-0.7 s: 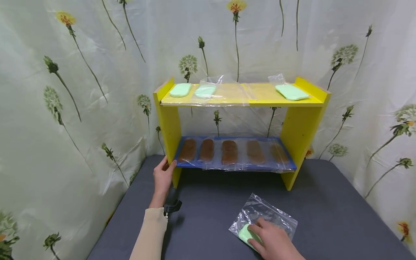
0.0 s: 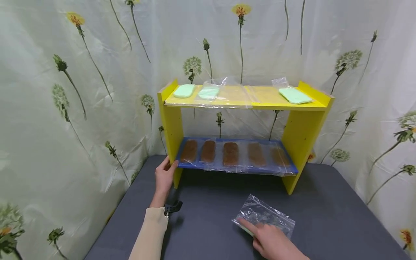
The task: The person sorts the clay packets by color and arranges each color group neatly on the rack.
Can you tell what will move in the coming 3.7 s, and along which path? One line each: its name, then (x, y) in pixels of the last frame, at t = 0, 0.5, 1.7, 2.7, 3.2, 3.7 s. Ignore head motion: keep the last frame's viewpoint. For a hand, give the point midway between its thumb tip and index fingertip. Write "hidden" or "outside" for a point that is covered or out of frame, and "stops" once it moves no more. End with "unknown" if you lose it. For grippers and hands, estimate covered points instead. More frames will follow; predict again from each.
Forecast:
mint green clay packet in clear zip bag: (254, 228) (248, 223) (239, 121) (243, 82) (241, 91) hidden
right hand: (244, 235) (239, 229) (237, 120) (240, 74) (241, 87) unknown

